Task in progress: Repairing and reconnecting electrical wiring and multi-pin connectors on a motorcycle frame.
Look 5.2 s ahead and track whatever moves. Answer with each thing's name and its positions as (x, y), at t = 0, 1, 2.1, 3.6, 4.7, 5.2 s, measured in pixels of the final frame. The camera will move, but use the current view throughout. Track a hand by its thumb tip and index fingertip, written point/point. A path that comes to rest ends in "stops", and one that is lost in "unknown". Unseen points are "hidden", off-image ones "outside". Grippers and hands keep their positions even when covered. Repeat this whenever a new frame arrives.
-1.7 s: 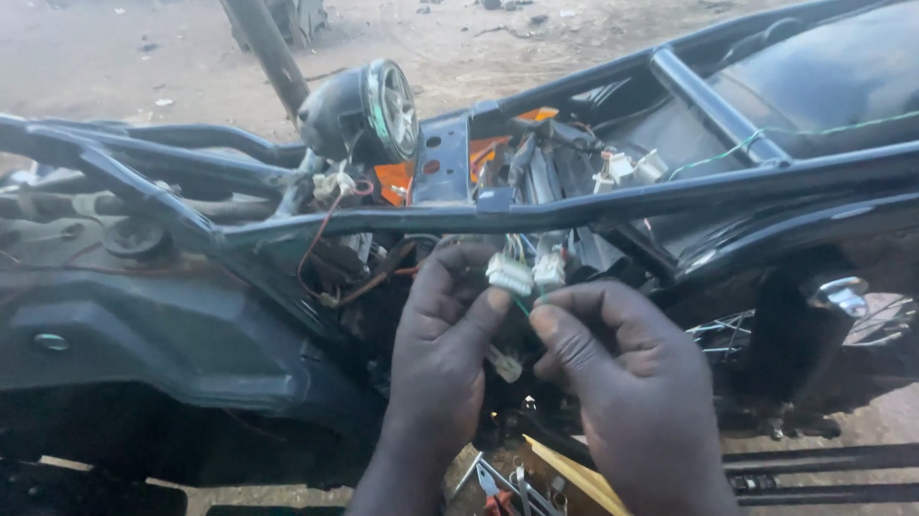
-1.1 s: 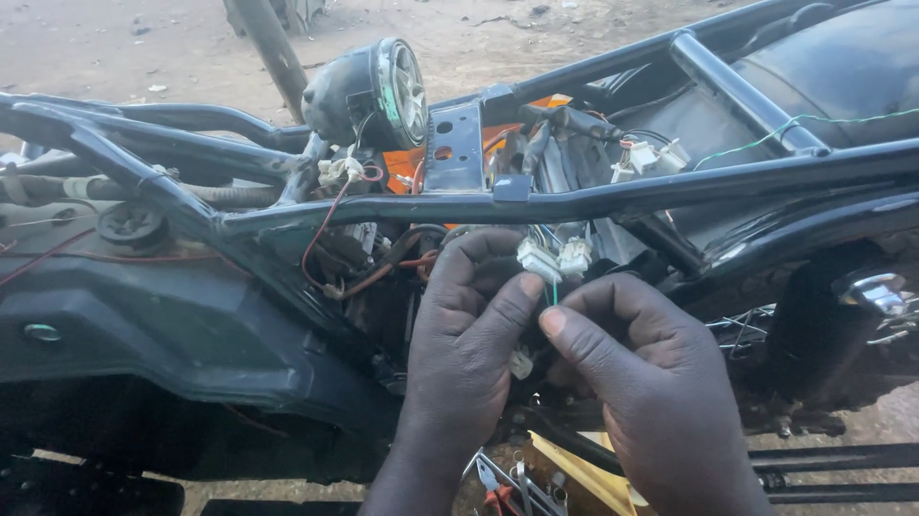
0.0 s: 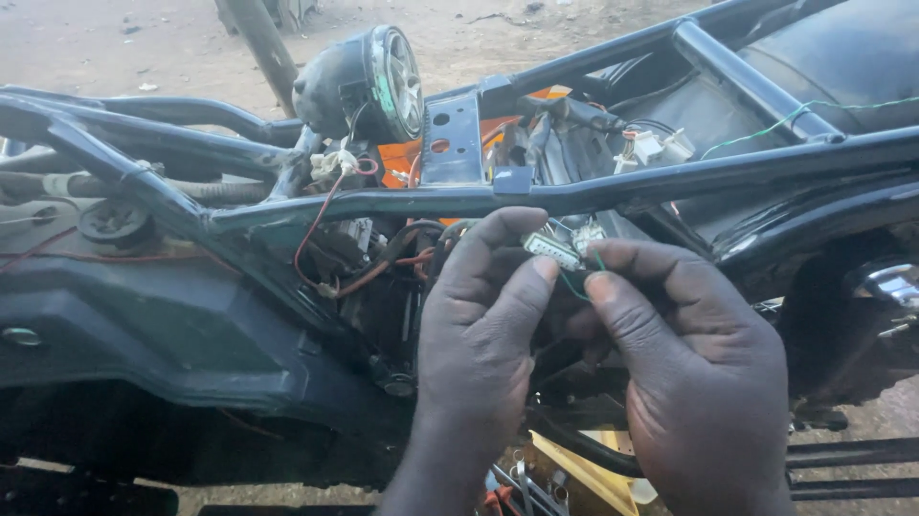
left hand: (548, 264)/(543, 221) (556, 266)/(544, 228) (569, 274)/(569, 233) (572, 276)/(579, 238) (562, 275)/(565, 221) (556, 278)/(552, 235)
right hand: (594, 284)/(594, 253) (602, 288)/(602, 279) (603, 284)/(603, 276) (601, 288)/(591, 278) (590, 291)/(593, 281) (590, 294)/(594, 300)

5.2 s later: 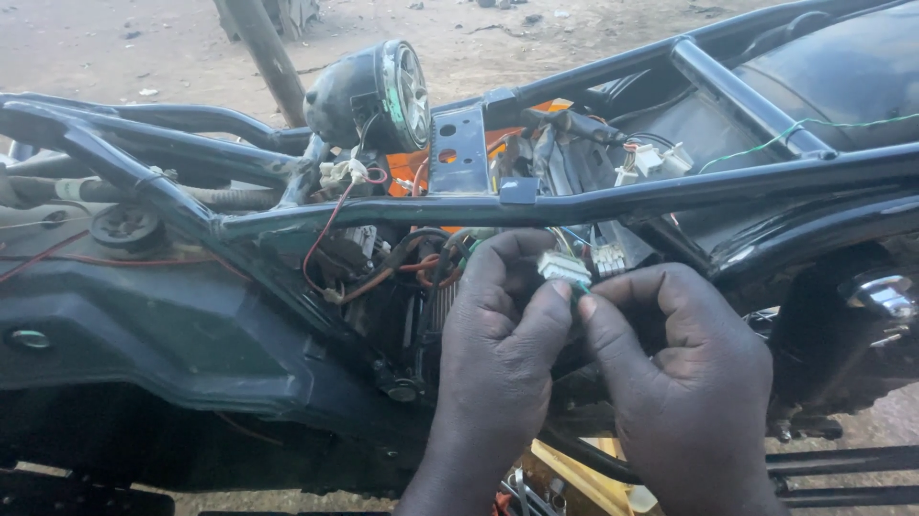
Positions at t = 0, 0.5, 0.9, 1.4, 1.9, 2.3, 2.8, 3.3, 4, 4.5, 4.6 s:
thin green wire: (583, 290) (588, 301) (586, 300) (586, 295) (588, 291) (598, 282) (606, 287) (603, 286) (599, 284) stops
right hand: (594, 303)/(598, 308) (594, 320)/(600, 337) (593, 318)/(597, 340) (591, 308)/(595, 334) (593, 306)/(602, 323) (607, 292)/(614, 293) (613, 299)/(614, 301) (611, 298)/(612, 301) (603, 293)/(606, 295) (600, 289)/(603, 290) (599, 287)/(602, 289)

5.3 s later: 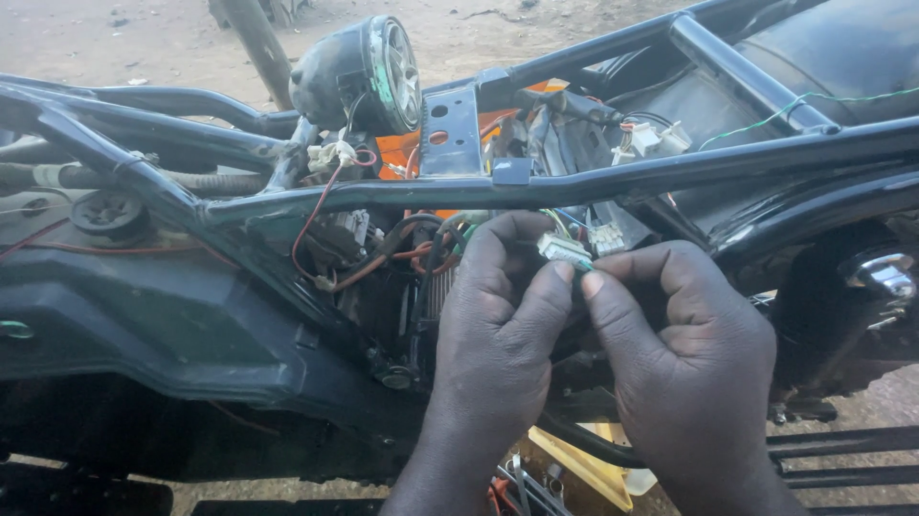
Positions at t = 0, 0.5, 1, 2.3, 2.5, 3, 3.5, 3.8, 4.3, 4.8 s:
white multi-pin connector: (564, 251) (565, 250) (561, 250) (564, 250) (565, 250) (564, 251) (561, 248) (552, 244) (546, 240) (542, 238)
left hand: (563, 267)/(555, 228) (563, 269)/(553, 229) (558, 265)/(549, 230) (561, 267)/(550, 227) (562, 266)/(550, 229) (562, 267)/(551, 229) (557, 261)/(545, 229) (547, 254)/(532, 228) (538, 249)/(528, 225) (534, 248)/(530, 221)
right hand: (598, 278)/(601, 276) (598, 281)/(603, 288) (607, 298)/(607, 319) (599, 281)/(607, 293) (602, 276)/(608, 281) (603, 276)/(604, 277) (602, 295)/(604, 309) (600, 301)/(599, 321) (591, 301)/(589, 317) (590, 296)/(582, 319)

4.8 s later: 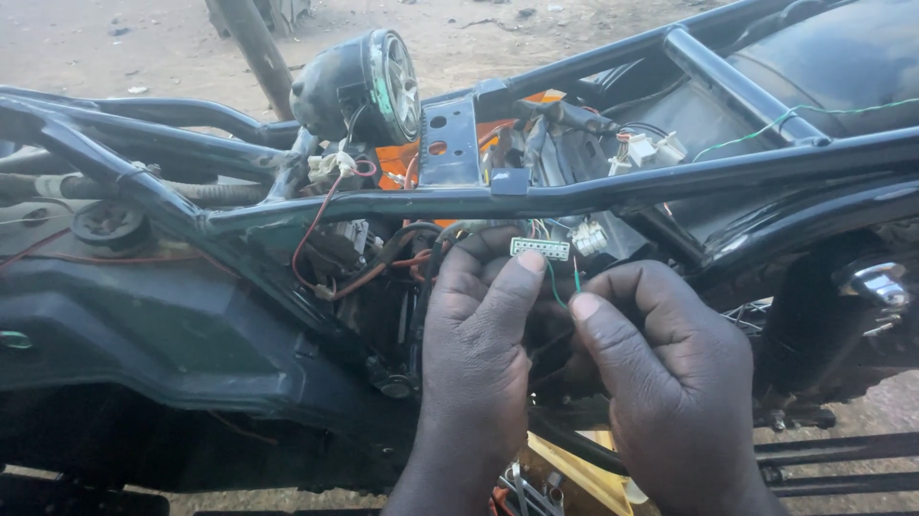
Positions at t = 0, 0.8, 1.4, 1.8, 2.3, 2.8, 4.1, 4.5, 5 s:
white multi-pin connector: (540, 248) (548, 256) (558, 259) (559, 257) (560, 258) (554, 257) (564, 259) stops
left hand: (532, 257)/(528, 231) (545, 268)/(536, 237) (555, 273)/(543, 239) (557, 272)/(548, 239) (558, 272)/(549, 239) (551, 267)/(541, 238) (564, 276)/(552, 241) (565, 279)/(557, 242) (560, 275)/(548, 240)
right hand: (587, 306)/(580, 328) (594, 300)/(585, 326) (599, 286)/(589, 299) (601, 287)/(587, 288) (592, 288)/(592, 294) (601, 297)/(596, 311) (606, 297)/(603, 322) (599, 289)/(606, 302) (596, 278)/(606, 274)

